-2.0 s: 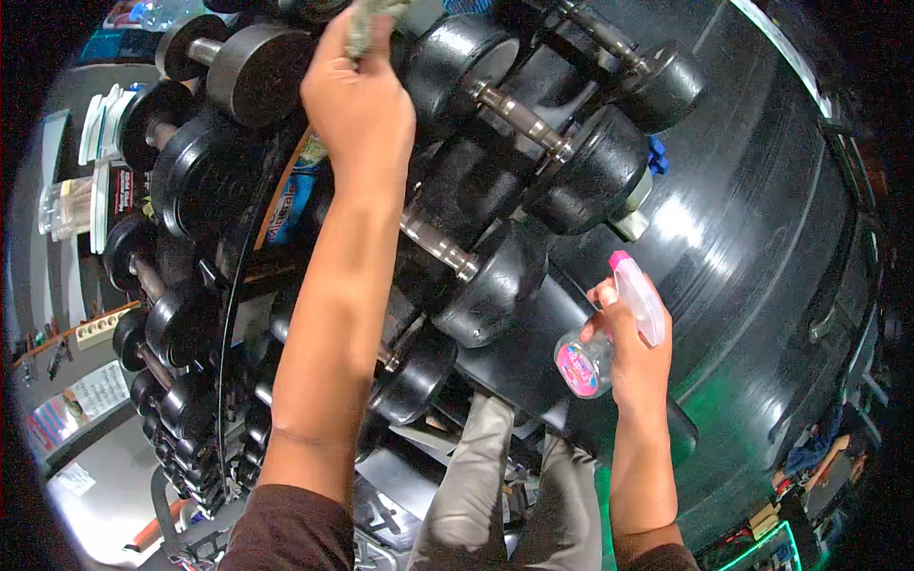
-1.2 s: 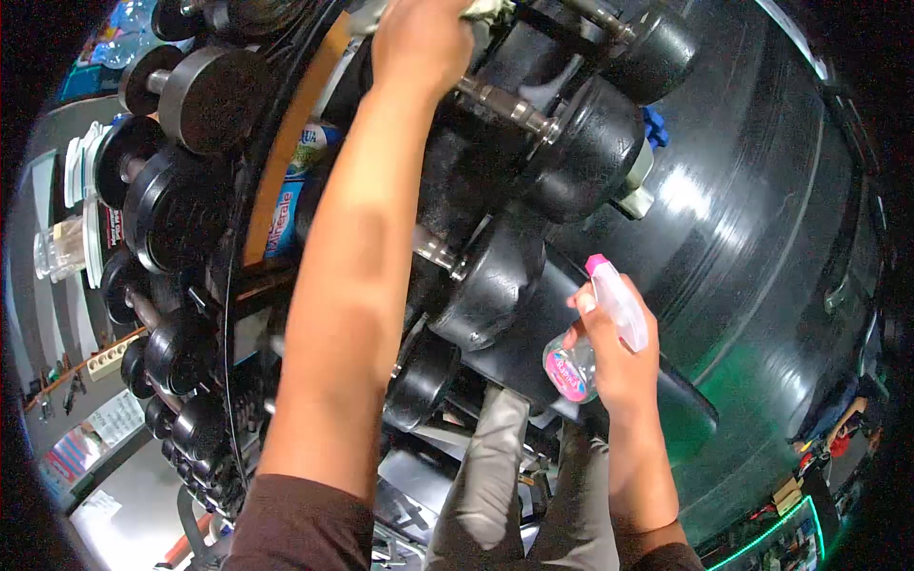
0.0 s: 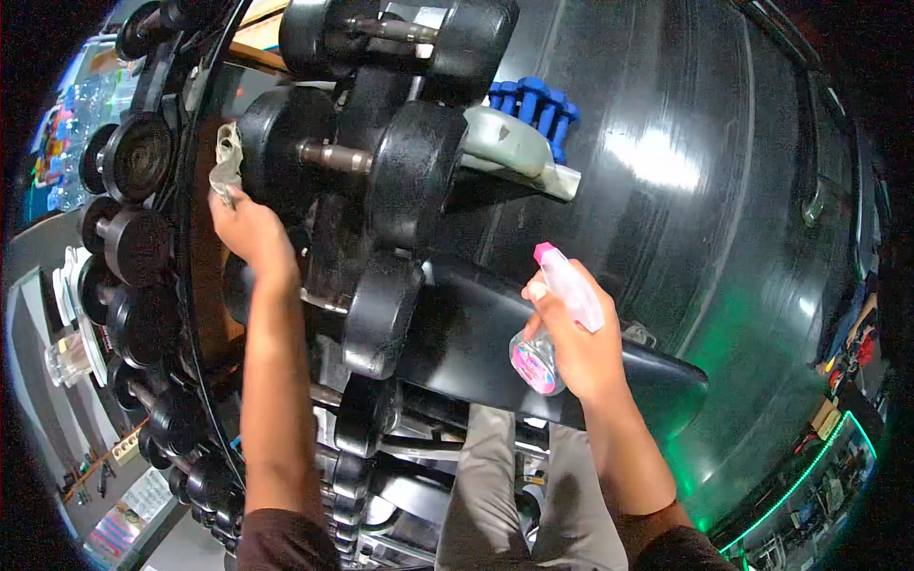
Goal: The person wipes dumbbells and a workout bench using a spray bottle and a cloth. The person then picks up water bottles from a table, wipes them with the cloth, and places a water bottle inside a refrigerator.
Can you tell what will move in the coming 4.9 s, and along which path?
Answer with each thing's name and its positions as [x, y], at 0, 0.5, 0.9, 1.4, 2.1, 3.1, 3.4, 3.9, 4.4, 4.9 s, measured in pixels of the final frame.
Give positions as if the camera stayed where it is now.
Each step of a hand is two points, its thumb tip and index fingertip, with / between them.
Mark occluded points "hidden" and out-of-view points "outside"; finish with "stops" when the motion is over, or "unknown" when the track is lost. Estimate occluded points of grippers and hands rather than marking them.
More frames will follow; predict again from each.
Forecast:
pale green cleaning cloth: [226, 160] [236, 87] outside outside [480, 31] [514, 14] [516, 36] outside [423, 37] [397, 14]
clear spray bottle with pink nozzle and label: [550, 328] [567, 312] [606, 306] [642, 310] [608, 324] [595, 305] [604, 299] [563, 294] [553, 295] [558, 323]
left hand: [228, 181]/[229, 173] [217, 100]/[218, 101] outside outside [462, 78]/[492, 43] [520, 85]/[510, 81] [478, 37]/[508, 20] outside/[451, 2] [423, 43]/[430, 37] [388, 30]/outside
right hand: [532, 282]/[533, 282] [551, 261]/[549, 264] [593, 259]/[591, 262] [630, 268]/[625, 268] [607, 273]/[600, 268] [595, 259]/[589, 251] [603, 248]/[594, 241] [567, 245]/[561, 241] [555, 247]/[550, 230] [553, 280]/[550, 275]

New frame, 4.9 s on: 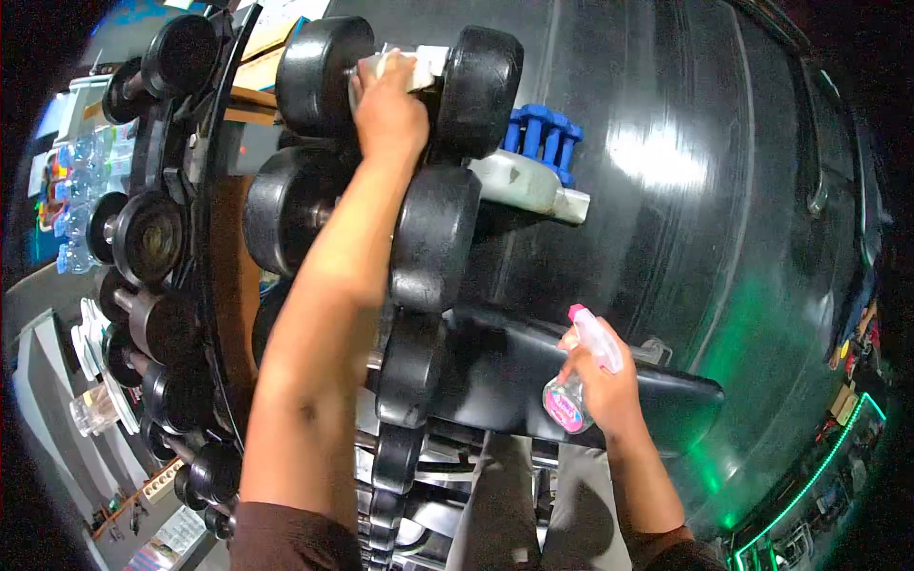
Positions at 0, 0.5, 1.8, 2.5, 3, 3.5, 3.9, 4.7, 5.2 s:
pale green cleaning cloth: [397, 66] [419, 103] [317, 109] [312, 83] [283, 37] [306, 138] [515, 409] [571, 469] [570, 476]
clear spray bottle with pink nozzle and label: [578, 377] [558, 385] [569, 379] [560, 390] [567, 403] [611, 435] [620, 446] [567, 472] [546, 458]
left hand: [390, 84]/[404, 46] [404, 90]/[405, 83] [328, 142]/[341, 129] [331, 121]/[337, 110] [278, 62]/[284, 25] [271, 145]/[267, 133] [493, 427]/[488, 402] [563, 472]/[571, 461] [564, 481]/[565, 473]
right hand: [573, 338]/[569, 332] [544, 343]/[546, 344] [550, 342]/[552, 345] [548, 347]/[547, 349] [557, 369]/[555, 369] [605, 404]/[603, 400] [615, 416]/[613, 409] [543, 453]/[552, 445] [515, 444]/[518, 431]

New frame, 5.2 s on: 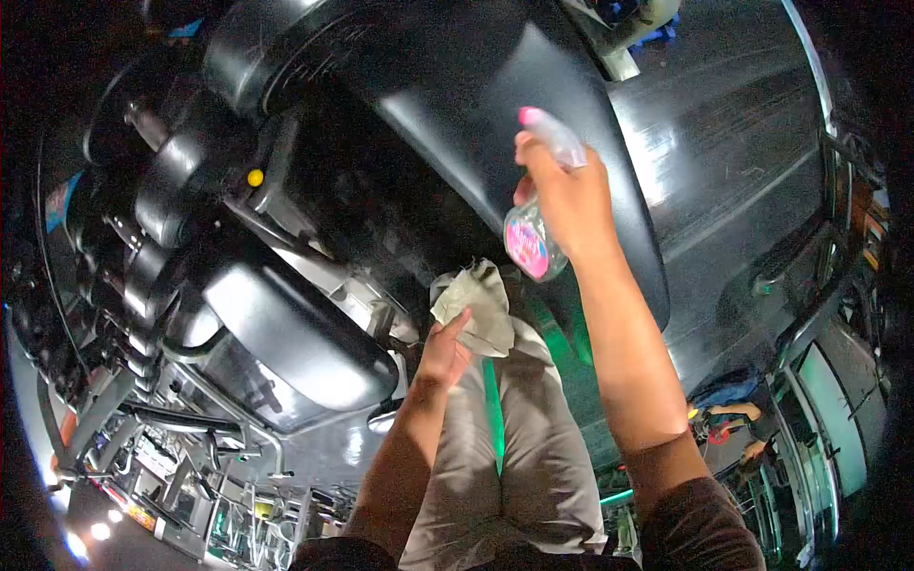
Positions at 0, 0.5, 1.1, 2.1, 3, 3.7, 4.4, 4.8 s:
pale green cleaning cloth: [476, 305] [376, 195] [519, 103] [510, 95] [449, 49] [405, 178] [437, 30] [530, 80]
clear spray bottle with pink nozzle and label: [541, 206] [541, 201] [588, 226] [593, 259] [587, 250] [535, 184] [571, 228] [580, 245]
left hand: [465, 309]/[466, 299] [374, 205]/[377, 190] [508, 134]/[537, 94] [466, 115]/[523, 90] [419, 82]/[447, 44] [400, 187]/[396, 174] [450, 50]/[443, 36] [489, 97]/[527, 86]
right hand: [520, 138]/[517, 136] [543, 124]/[533, 128] [602, 167]/[594, 155] [606, 203]/[598, 187] [592, 189]/[582, 177] [514, 115]/[511, 121] [572, 167]/[569, 158] [582, 188]/[576, 184]

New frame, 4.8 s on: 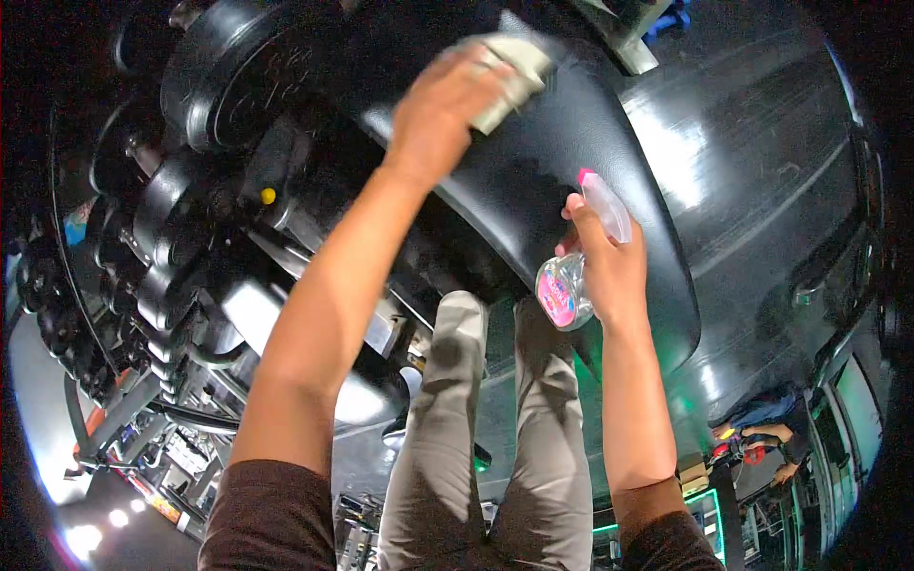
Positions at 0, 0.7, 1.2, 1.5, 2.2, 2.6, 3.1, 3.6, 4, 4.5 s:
pale green cleaning cloth: [507, 74] [538, 29] [616, 98] outside outside [530, 64] [440, 28] [448, 39] [567, 98] [492, 73]
clear spray bottle with pink nozzle and label: [577, 261] [586, 275] [578, 274] [582, 262] [560, 231] [549, 251] [558, 275] [554, 287] [565, 280] [596, 272]
left hand: [465, 100]/[504, 82] [501, 50]/[546, 29] [587, 109]/[623, 102] [466, 18]/outside [422, 14]/outside [488, 82]/[540, 67] [420, 63]/[457, 27] [420, 69]/[459, 37] [526, 108]/[569, 95] [458, 106]/[505, 71]
right hand: [574, 193]/[572, 190] [595, 207]/[588, 215] [596, 209]/[592, 204] [595, 202]/[593, 189] [570, 172]/[572, 151] [559, 185]/[564, 160] [565, 198]/[563, 174] [573, 219]/[572, 203] [587, 212]/[583, 197] [627, 204]/[622, 184]

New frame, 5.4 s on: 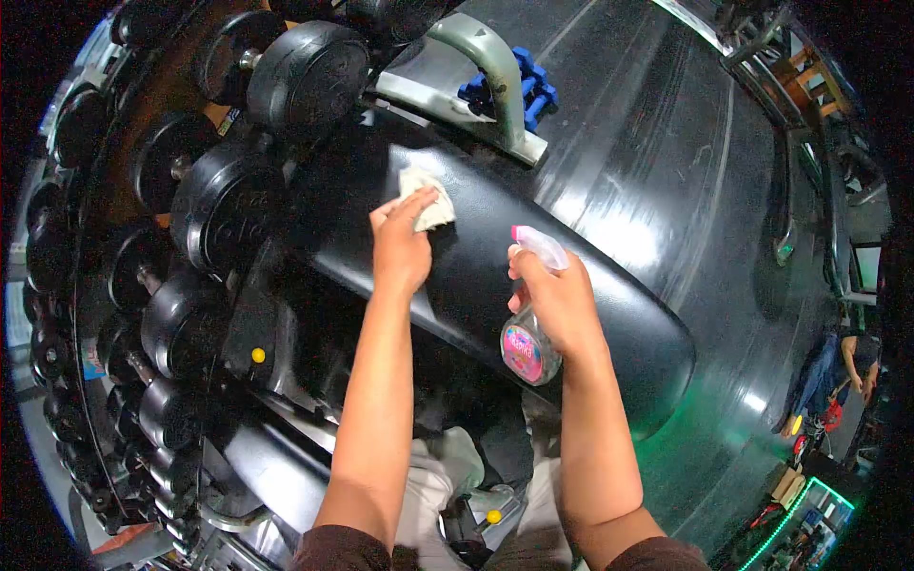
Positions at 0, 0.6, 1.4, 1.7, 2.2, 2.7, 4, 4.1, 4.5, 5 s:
pale green cleaning cloth: [426, 197] [338, 193] [445, 196] [443, 193] [404, 224] [498, 254] [522, 268] [524, 274] [450, 233] [581, 259]
clear spray bottle with pink nozzle and label: [534, 317] [526, 324] [556, 308] [566, 319] [576, 354] [591, 346] [611, 367] [616, 368] [622, 383] [651, 375]
left hand: [413, 231]/[436, 193] [344, 209]/[339, 177] [420, 216]/[454, 191] [422, 225]/[452, 187] [389, 255]/[412, 215] [466, 281]/[506, 245] [493, 298]/[536, 262] [486, 300]/[531, 263] [440, 271]/[452, 220] [562, 282]/[590, 256]
right hand: [514, 245]/[510, 244] [500, 258]/[495, 262] [557, 227]/[548, 226] [563, 234]/[553, 241] [562, 287]/[558, 294] [586, 275]/[577, 277] [604, 302]/[597, 298] [609, 307]/[600, 305] [613, 323]/[603, 331] [648, 316]/[640, 324]

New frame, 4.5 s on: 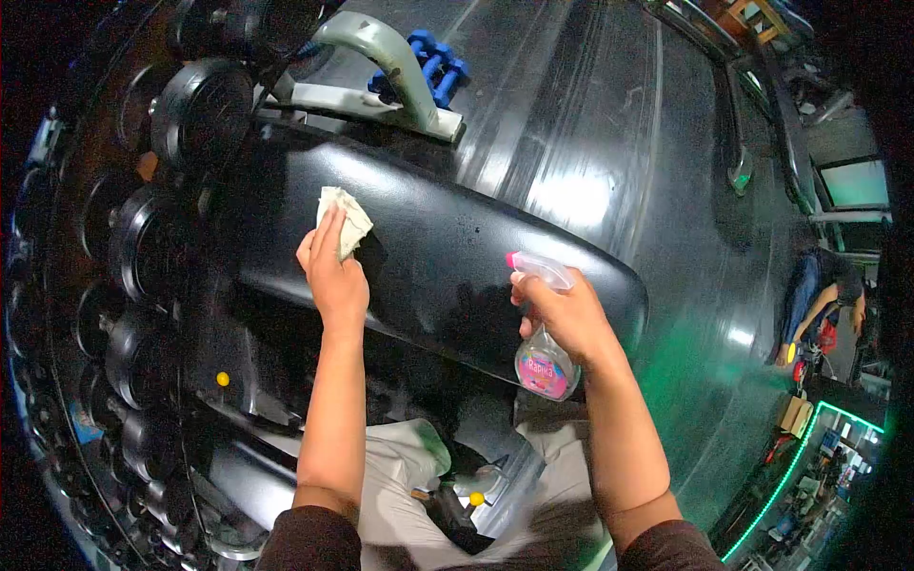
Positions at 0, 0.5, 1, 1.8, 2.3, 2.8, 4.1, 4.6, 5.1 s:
pale green cleaning cloth: [343, 220] [480, 216] [421, 211] [500, 225] [427, 215] [542, 259] [523, 287] [522, 257] [333, 316]
clear spray bottle with pink nozzle and label: [546, 337] [578, 323] [607, 328] [626, 335] [634, 338] [628, 334] [604, 346] [660, 322] [653, 360]
left hand: [343, 259]/[341, 207] [465, 243]/[487, 210] [404, 246]/[426, 199] [476, 255]/[509, 218] [410, 252]/[433, 203] [515, 289]/[552, 256] [523, 290]/[519, 289] [516, 283]/[508, 262] [337, 308]/[319, 292]
right hand: [517, 273]/[515, 285] [558, 258]/[554, 269] [594, 264]/[587, 275] [618, 272]/[609, 284] [628, 274]/[618, 283] [620, 270]/[608, 280] [564, 287]/[562, 285] [617, 291]/[617, 295] [613, 328]/[614, 334]

